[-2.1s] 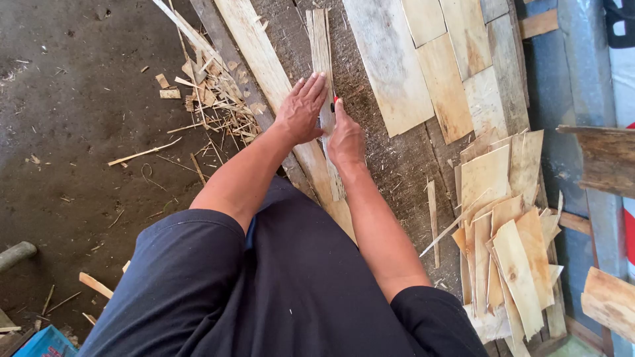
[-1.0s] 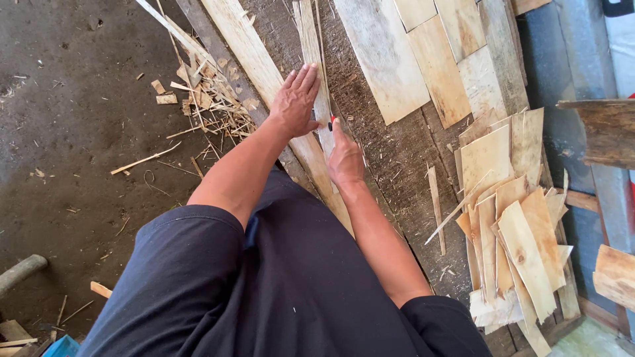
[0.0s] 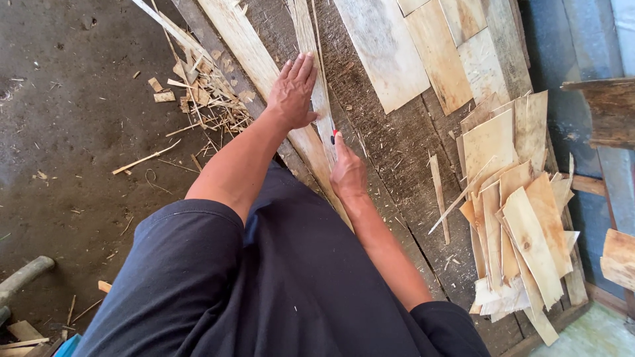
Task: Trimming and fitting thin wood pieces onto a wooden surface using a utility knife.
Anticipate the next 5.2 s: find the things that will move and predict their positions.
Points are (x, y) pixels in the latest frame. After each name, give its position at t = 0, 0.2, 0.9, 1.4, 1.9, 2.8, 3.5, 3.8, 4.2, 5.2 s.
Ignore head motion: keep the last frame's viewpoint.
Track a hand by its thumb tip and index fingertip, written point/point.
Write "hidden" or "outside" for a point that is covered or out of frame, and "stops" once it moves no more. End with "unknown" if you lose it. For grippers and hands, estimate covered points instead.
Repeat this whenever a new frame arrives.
red utility knife: (334, 137) (336, 140) (340, 154) (343, 161) (345, 149) (362, 191) (405, 225) stops
long narrow wood veneer strip: (319, 87) (318, 88) (318, 87) (314, 85) (308, 76) (309, 75) (310, 82) (307, 80) (313, 78) (331, 76)
thin wood slivers: (319, 50) (319, 50) (319, 50) (319, 50) hidden hidden hidden hidden (340, 123) (363, 101)
left hand: (319, 118)/(313, 62) (320, 117)/(314, 61) (320, 116)/(313, 59) (317, 114)/(309, 59) (328, 133)/(332, 100) (328, 132)/(332, 99) (311, 102)/(298, 89) (312, 102)/(296, 93) (311, 104)/(310, 98) (336, 107)/(337, 109)
right hand: (344, 157)/(340, 131) (346, 158)/(341, 135) (350, 174)/(344, 151) (356, 179)/(346, 157) (355, 169)/(349, 143) (369, 208)/(365, 184) (352, 155)/(356, 153) (337, 143)/(342, 138) (346, 146)/(347, 141) (338, 109)/(341, 106)

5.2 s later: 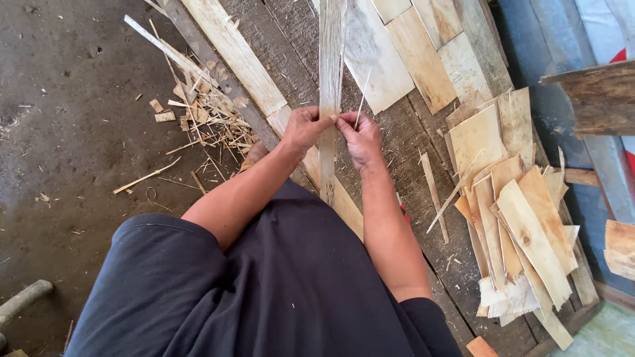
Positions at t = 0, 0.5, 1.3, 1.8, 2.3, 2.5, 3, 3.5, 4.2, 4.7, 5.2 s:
long narrow wood veneer strip: (329, 89) (321, 94) (319, 99) (320, 103) (320, 106) (322, 105) (319, 104) (315, 104) (316, 97) stops
thin wood slivers: (359, 109) (368, 107) (440, 269) (433, 279) stops
left hand: (334, 118)/(335, 120) (332, 110)/(334, 111) (329, 98)/(327, 97) (334, 112)/(331, 106) (333, 108)/(329, 108) (332, 108)/(330, 107) (324, 94)/(322, 97) (315, 89)/(316, 90) (315, 92)/(306, 98) (314, 93)/(312, 90) (310, 93)/(310, 92)
right hand: (337, 119)/(339, 117) (350, 136)/(352, 137) (441, 290)/(455, 289) (374, 188)/(376, 176) (368, 187)/(364, 186) (367, 189)/(364, 188) (367, 187)/(363, 187) (366, 185)/(363, 184) (380, 182)/(361, 181) (360, 183)/(356, 182) (360, 177)/(357, 175)

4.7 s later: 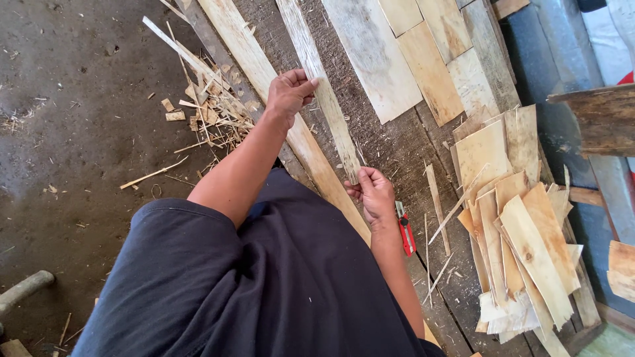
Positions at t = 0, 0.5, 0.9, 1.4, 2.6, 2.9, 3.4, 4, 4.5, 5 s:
long narrow wood veneer strip: (319, 84) (318, 81) (313, 73) (319, 43) (338, 8) (338, 7) (339, 6) (346, 10) (354, 9) (352, 9)
left hand: (317, 80)/(315, 77) (313, 80)/(313, 79) (312, 75)/(309, 78) (303, 38)/(308, 44) outside/(289, 6) (290, 15)/(293, 16) (287, 27)/(294, 16) (292, 21)/(292, 13) (289, 18)/(291, 15) (289, 28)/(293, 21)
right hand: (361, 172)/(358, 170) (362, 166)/(359, 165) (365, 162)/(363, 161) (369, 139)/(371, 137) (377, 116)/(379, 115) (376, 116)/(378, 115) (376, 114)/(379, 113) (378, 110)/(380, 109) (380, 111)/(381, 106) (381, 108)/(382, 103)

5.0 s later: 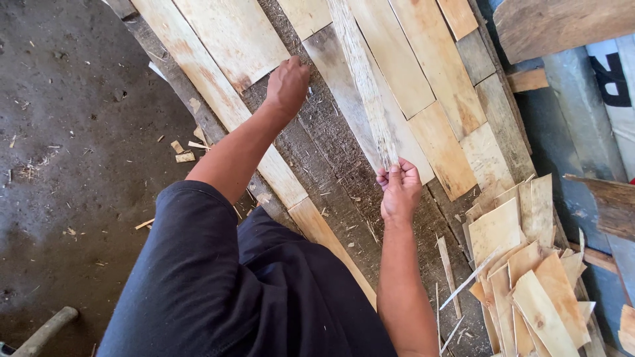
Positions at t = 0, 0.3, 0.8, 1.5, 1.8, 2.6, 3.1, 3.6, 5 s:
long narrow wood veneer strip: (361, 67) (362, 68) (361, 65) (355, 63) (354, 61) (300, 70) (300, 70) (300, 72) (302, 76)
left hand: (297, 84)/(301, 76) (292, 73)/(293, 79) (294, 71)/(292, 73) (290, 69)/(294, 77) (343, 161)/(337, 166) (260, 46)/(257, 19) (263, 48)/(260, 19) (266, 49)/(261, 20) (292, 49)/(264, 1)
right hand: (395, 165)/(395, 159) (395, 164)/(396, 158) (394, 164)/(395, 158) (392, 161)/(393, 155) (390, 158)/(391, 152) (356, 152)/(357, 147) (354, 150)/(355, 147) (352, 149)/(352, 148) (338, 153)/(346, 136)

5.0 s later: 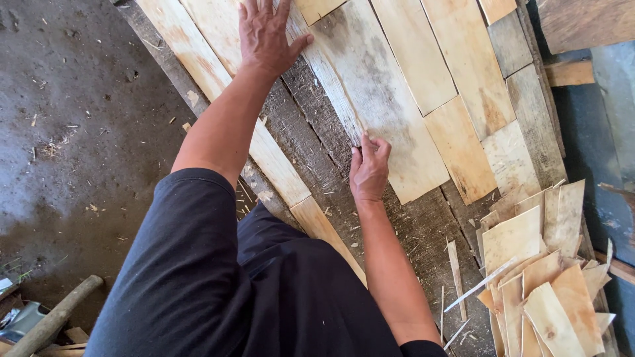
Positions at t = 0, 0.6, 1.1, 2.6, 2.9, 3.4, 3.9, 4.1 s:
right hand: (355, 149)/(365, 132) (369, 153)/(384, 127) (371, 152)/(382, 124) (370, 150)/(381, 123) (371, 151)/(373, 122) (382, 156)/(365, 123) (377, 153)/(364, 121) (377, 152)/(363, 121)

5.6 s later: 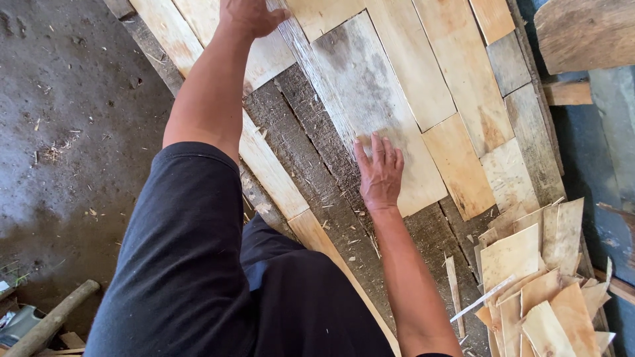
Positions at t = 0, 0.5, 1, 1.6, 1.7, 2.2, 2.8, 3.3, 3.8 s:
red utility knife: hidden hidden hidden hidden (426, 322) (421, 315) (417, 308) (415, 305) (423, 309)
right hand: (371, 162)/(357, 140) (371, 159)/(358, 137) (371, 160)/(361, 138) (378, 173)/(377, 145) (382, 181)/(397, 159) (422, 278)/(441, 271) (410, 304)/(420, 295) (411, 302)/(420, 299) (418, 310)/(428, 301)

